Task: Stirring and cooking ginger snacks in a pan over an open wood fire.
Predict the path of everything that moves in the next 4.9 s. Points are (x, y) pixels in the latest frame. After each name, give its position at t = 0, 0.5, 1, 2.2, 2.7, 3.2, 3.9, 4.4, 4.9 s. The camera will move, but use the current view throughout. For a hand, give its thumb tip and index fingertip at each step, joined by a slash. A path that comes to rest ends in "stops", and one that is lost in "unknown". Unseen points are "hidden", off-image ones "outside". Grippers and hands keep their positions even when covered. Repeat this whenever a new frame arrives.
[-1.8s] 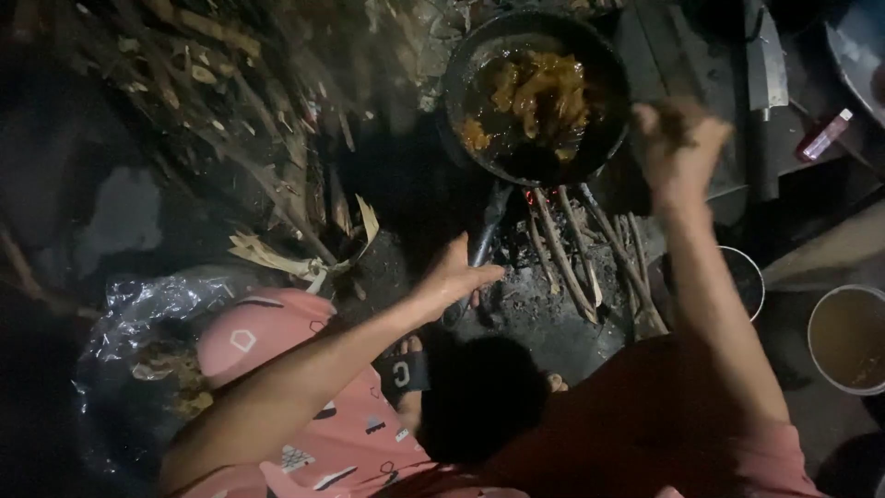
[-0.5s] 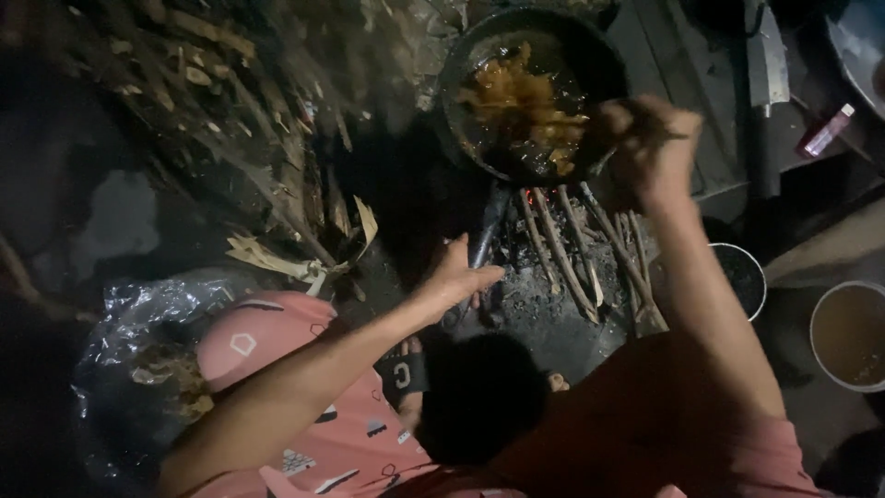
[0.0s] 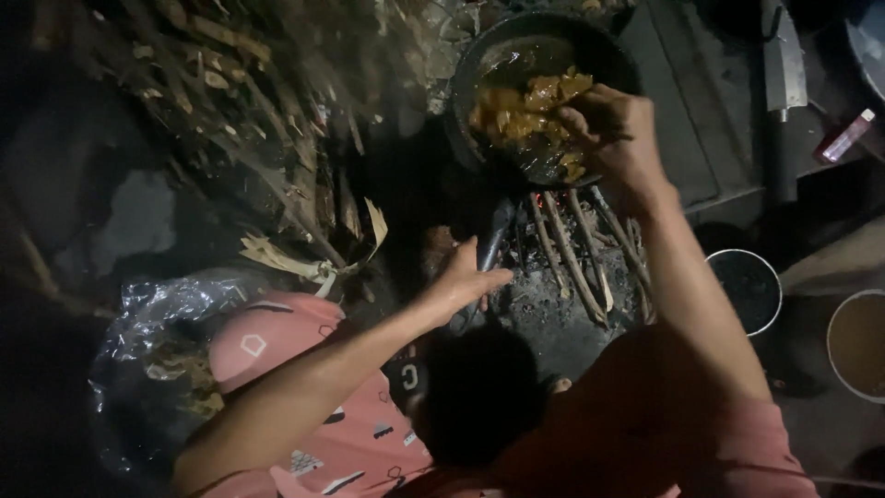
pair of wooden chopsticks: (567, 122) (653, 114) (610, 145) (679, 120) (598, 143) (621, 99) (662, 97) (583, 100) (617, 125)
golden ginger slices: (532, 111) (560, 108) (538, 112) (542, 114) (536, 111) (543, 97) (548, 104) (543, 105) (554, 120)
left hand: (510, 274)/(495, 260) (509, 273)/(495, 263) (510, 271)/(488, 242) (509, 272)/(495, 260) (509, 272)/(497, 261) (510, 273)/(496, 263) (512, 271)/(495, 251) (511, 274)/(495, 266) (510, 274)/(495, 264)
right hand: (559, 110)/(556, 111) (653, 85)/(655, 98) (587, 125)/(603, 151) (693, 87)/(705, 139) (582, 120)/(583, 147) (629, 100)/(634, 104) (673, 74)/(671, 101) (586, 89)/(583, 92) (619, 108)/(637, 137)

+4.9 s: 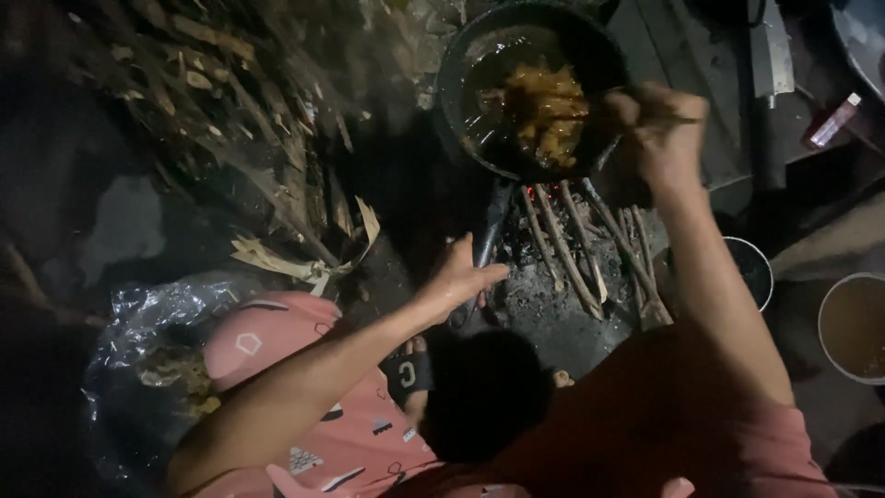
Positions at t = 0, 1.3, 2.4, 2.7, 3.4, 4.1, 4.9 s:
black frying pan: (532, 93) (551, 80) (561, 81) (547, 95) (538, 98) stops
pair of wooden chopsticks: (608, 113) (653, 111) (663, 117) (656, 117) (640, 111) (634, 103) (601, 85)
golden ginger slices: (545, 111) (553, 107) (564, 106) (549, 113) (541, 103) (539, 97) (540, 91)
left hand: (505, 267)/(490, 257) (501, 229)/(496, 226) (511, 233)/(509, 227) (506, 267)/(502, 255) (512, 278)/(504, 266) (521, 284)/(507, 274) (519, 284)/(504, 274)
right hand: (610, 97)/(629, 125) (674, 94)/(661, 104) (677, 98)/(658, 116) (671, 95)/(669, 126) (648, 100)/(655, 127) (646, 95)/(655, 106) (619, 82)/(618, 82)

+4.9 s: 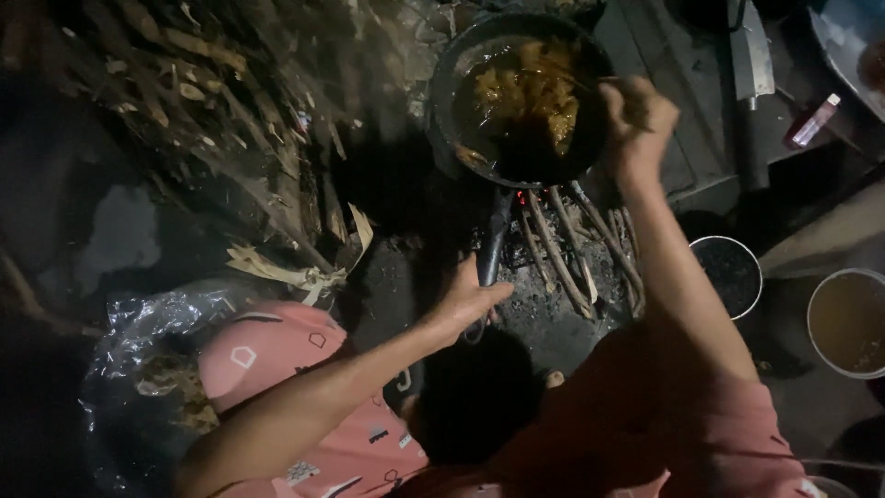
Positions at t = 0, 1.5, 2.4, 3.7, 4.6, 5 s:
pair of wooden chopsticks: (588, 90) (636, 106) (652, 137) (606, 95) (576, 113) (603, 123)
golden ginger slices: (528, 97) (534, 102) (522, 102) (508, 106) (513, 121) (510, 111)
left hand: (511, 286)/(496, 276) (511, 286)/(498, 276) (506, 286)/(498, 277) (508, 287)/(493, 279) (512, 286)/(499, 275) (513, 284)/(495, 256)
right hand: (605, 88)/(604, 87) (653, 93)/(659, 122) (646, 110)/(661, 125) (609, 79)/(609, 100) (584, 94)/(602, 121) (599, 102)/(611, 131)

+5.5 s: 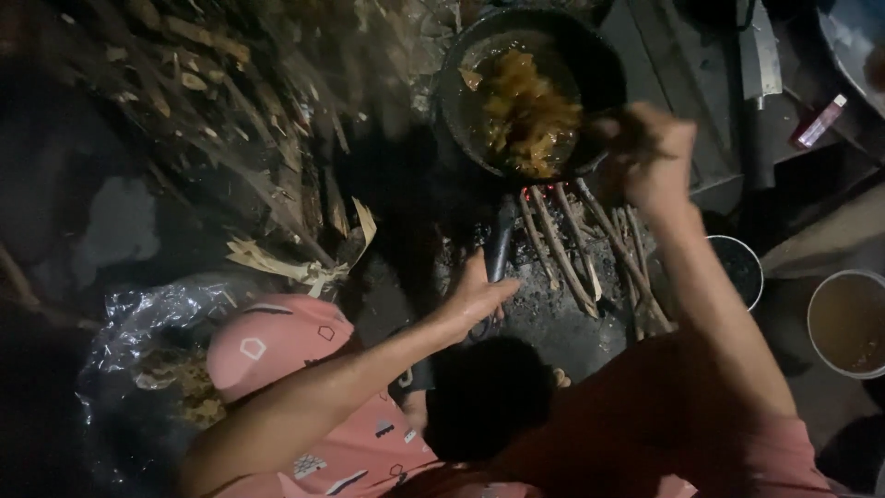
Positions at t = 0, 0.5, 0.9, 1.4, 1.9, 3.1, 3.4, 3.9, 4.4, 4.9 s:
pair of wooden chopsticks: (602, 138) (617, 141) (645, 106) (604, 158) (606, 140) (617, 130) (594, 113) (618, 101) (555, 101) (660, 103)
right hand: (605, 127)/(618, 140) (603, 125)/(617, 146) (649, 89)/(655, 107) (584, 155)/(616, 175) (607, 124)/(617, 147) (618, 99)/(629, 139) (605, 99)/(627, 124) (623, 75)/(636, 107) (558, 86)/(556, 95) (657, 68)/(646, 84)

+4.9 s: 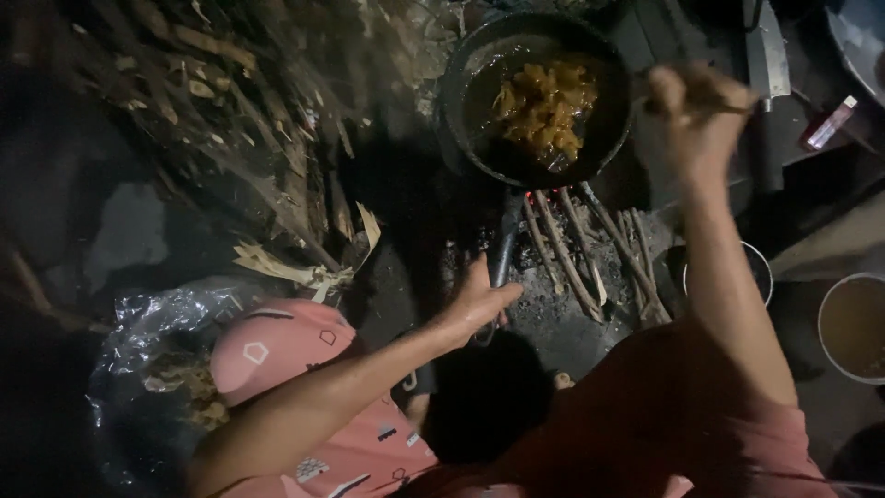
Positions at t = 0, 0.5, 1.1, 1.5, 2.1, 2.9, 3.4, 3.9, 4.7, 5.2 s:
pair of wooden chopsticks: (661, 105) (608, 121) (623, 123) (597, 124) (644, 87) (665, 95) (607, 145) (634, 138) (573, 173) (631, 109)
golden ginger slices: (545, 107) (523, 112) (521, 110) (516, 115) (528, 107) (531, 104) (522, 111) (526, 107) (524, 103) (536, 85)
right hand: (657, 70)/(646, 87) (610, 93)/(614, 116) (638, 93)/(646, 102) (601, 105)/(612, 130) (658, 62)/(678, 109) (675, 77)/(668, 91) (594, 136)/(613, 154) (649, 113)/(644, 132) (577, 205)/(566, 156) (624, 88)/(652, 125)

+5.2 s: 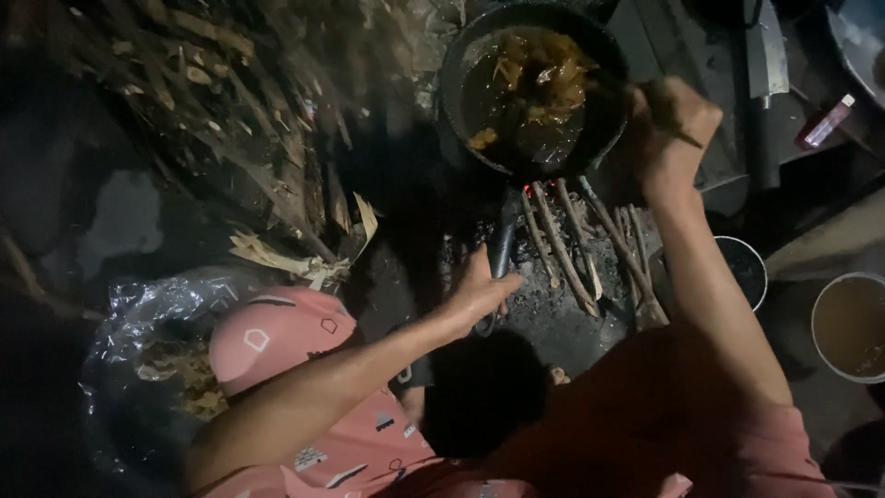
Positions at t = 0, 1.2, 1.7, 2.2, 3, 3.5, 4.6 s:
pair of wooden chopsticks: (636, 104) (593, 142) (603, 141) (622, 148) (596, 126) (559, 122) (550, 109)
golden ginger slices: (542, 77) (529, 106) (525, 98) (530, 100) (510, 93) (522, 87) (523, 98)
right hand: (630, 82)/(657, 120) (583, 123)/(592, 139) (593, 133)/(595, 146) (595, 140)/(620, 145) (599, 94)/(616, 135) (557, 121)/(547, 125) (549, 110)/(547, 116)

